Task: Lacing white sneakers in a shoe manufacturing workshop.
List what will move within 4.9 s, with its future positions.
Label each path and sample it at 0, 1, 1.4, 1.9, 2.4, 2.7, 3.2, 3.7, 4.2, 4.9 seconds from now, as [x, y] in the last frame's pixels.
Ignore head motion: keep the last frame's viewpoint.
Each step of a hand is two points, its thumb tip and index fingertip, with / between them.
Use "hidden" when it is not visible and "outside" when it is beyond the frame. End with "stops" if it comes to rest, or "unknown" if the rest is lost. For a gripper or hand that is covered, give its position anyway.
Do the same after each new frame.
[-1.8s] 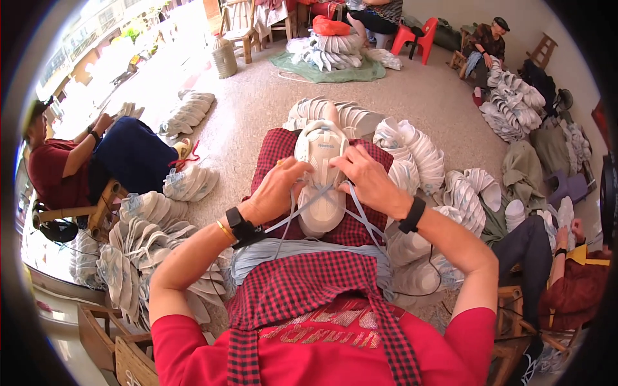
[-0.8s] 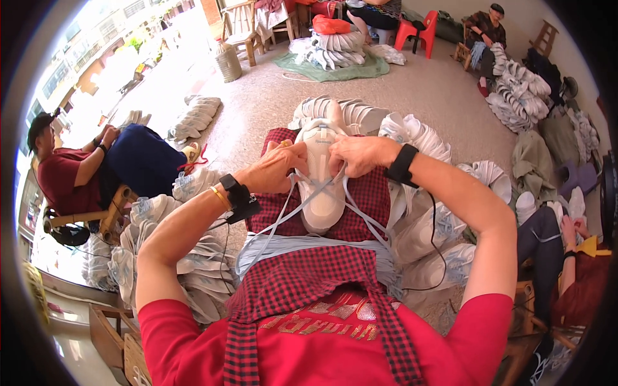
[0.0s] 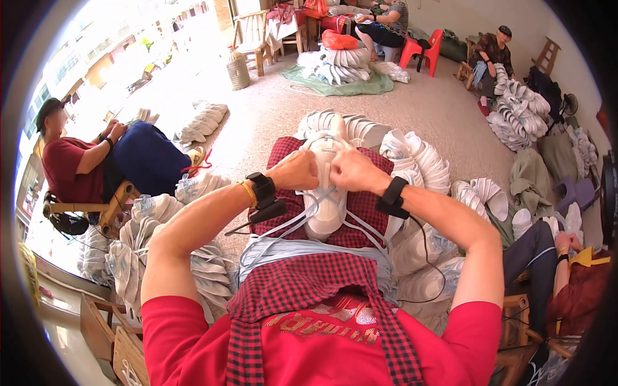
light blue shoelace: [323, 198] [329, 199] [325, 196] [324, 198] [327, 192] [332, 191] [330, 190] [327, 159] [326, 171] [318, 181]
left hand: [312, 181]/[306, 179] [312, 155]/[313, 156] [309, 145]/[310, 144] [314, 148]/[315, 145] [330, 142]/[330, 144] [339, 159]/[340, 160] [342, 124]/[345, 132] outside/[336, 7] [220, 53]/[228, 47] [146, 173]/[146, 178]
right hand: [332, 173]/[337, 171] [333, 158]/[334, 158] [327, 171]/[327, 168] [328, 182]/[328, 180] [344, 147]/[342, 149] [343, 152]/[341, 154] [339, 168]/[333, 162] [339, 156]/[340, 150] [331, 155]/[326, 169] [464, 162]/[459, 159]

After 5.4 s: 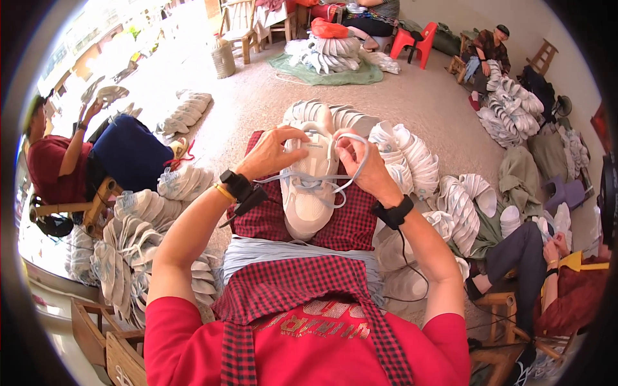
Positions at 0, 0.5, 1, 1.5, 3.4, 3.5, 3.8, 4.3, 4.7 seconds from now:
left hand: [302, 147]/[303, 133] [292, 170]/[291, 156] [288, 181]/[290, 177] [288, 188]/[289, 182] [288, 185]/[292, 179] [288, 184]/[292, 179] [291, 182]/[288, 182] [233, 160]/[231, 164] [231, 166]/[232, 156]
right hand: [344, 148]/[343, 143] [378, 159]/[372, 145] [333, 185]/[338, 189] [326, 162]/[332, 176] [361, 164]/[363, 162] [362, 164]/[365, 162] [361, 167]/[354, 155] [343, 178]/[330, 161] [341, 186]/[332, 167]

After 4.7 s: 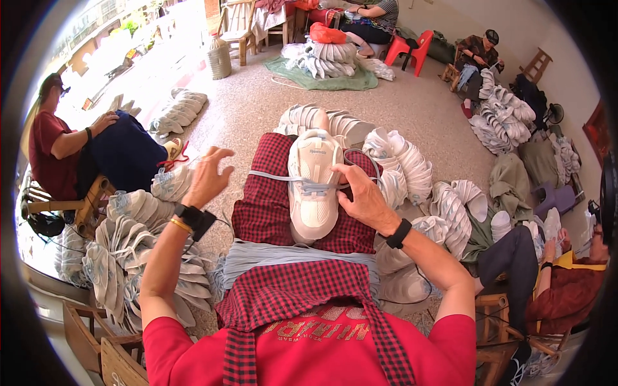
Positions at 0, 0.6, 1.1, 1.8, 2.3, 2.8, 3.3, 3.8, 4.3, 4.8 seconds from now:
light blue shoelace: [314, 186] [315, 182] [315, 185] [315, 185] [315, 184] [318, 184] [343, 193] [354, 190] [313, 193] [312, 193]
left hand: [231, 167]/[232, 157] [289, 182]/[292, 173] [284, 179]/[285, 175] [280, 181]/[282, 179] [270, 176]/[275, 171] [144, 153]/[150, 148] [45, 194]/[43, 181] unknown
right hand: [342, 190]/[335, 171] [353, 171]/[349, 167] [350, 179]/[344, 175] [348, 180]/[352, 176] [357, 181]/[360, 177] [425, 172]/[420, 166] [544, 180]/[543, 171] [548, 187]/[550, 180] [340, 181]/[342, 177] [332, 179]/[334, 176]

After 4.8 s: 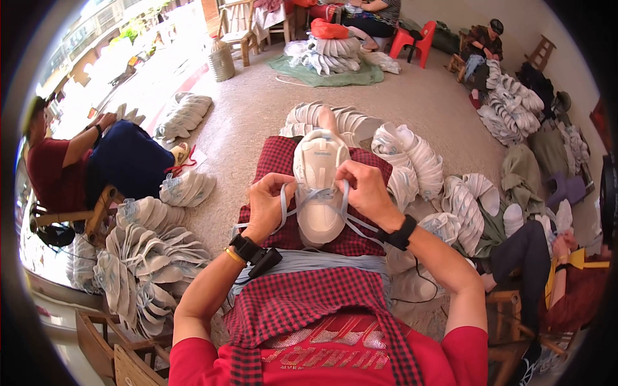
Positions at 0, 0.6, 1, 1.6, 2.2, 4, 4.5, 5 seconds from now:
left hand: [293, 182]/[291, 181] [301, 188]/[306, 175] [289, 183]/[302, 172] [295, 186]/[300, 175] [325, 162]/[326, 159] [298, 178]/[303, 168] [291, 177]/[300, 167] [287, 183]/[295, 173]
right hand: [339, 180]/[340, 177] [349, 177]/[348, 171] [321, 175]/[317, 168] [331, 159]/[326, 156] [344, 185]/[336, 159] [341, 190]/[343, 189] [346, 198]/[340, 194] [347, 195]/[342, 192]

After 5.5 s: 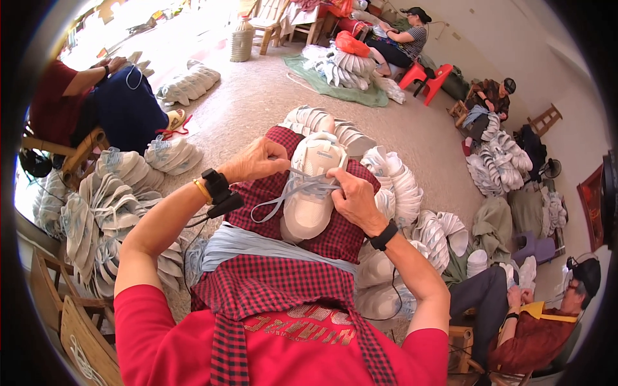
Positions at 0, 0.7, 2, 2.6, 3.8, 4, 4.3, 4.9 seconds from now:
left hand: [286, 167]/[281, 171] [301, 189]/[297, 180] [295, 184]/[301, 162] [300, 184]/[303, 176] [294, 182]/[294, 180] [293, 189]/[295, 189] [289, 182]/[291, 173] [299, 175]/[309, 159]
right hand: [340, 188]/[333, 178] [334, 177]/[335, 165] [436, 188]/[441, 185] [323, 172]/[328, 168] [315, 169]/[325, 172] [315, 173]/[326, 174] [319, 174]/[328, 178] [335, 186]/[340, 173]

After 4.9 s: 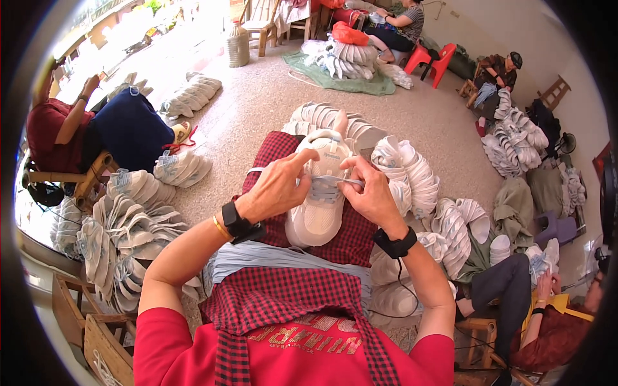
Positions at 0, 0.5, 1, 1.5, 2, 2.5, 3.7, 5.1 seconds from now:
left hand: [301, 178]/[310, 159] [305, 178]/[310, 169] [277, 166]/[271, 175] [307, 157]/[303, 130] [315, 163]/[306, 137] [289, 172]/[280, 174] [92, 119]/[96, 108] [293, 171]/[293, 170]
right hand: [340, 185]/[345, 171] [330, 181]/[337, 185] [332, 175]/[334, 174] [357, 170]/[362, 158] [336, 158]/[344, 141] [374, 179]/[376, 182] [535, 198]/[533, 190] [349, 180]/[351, 177]

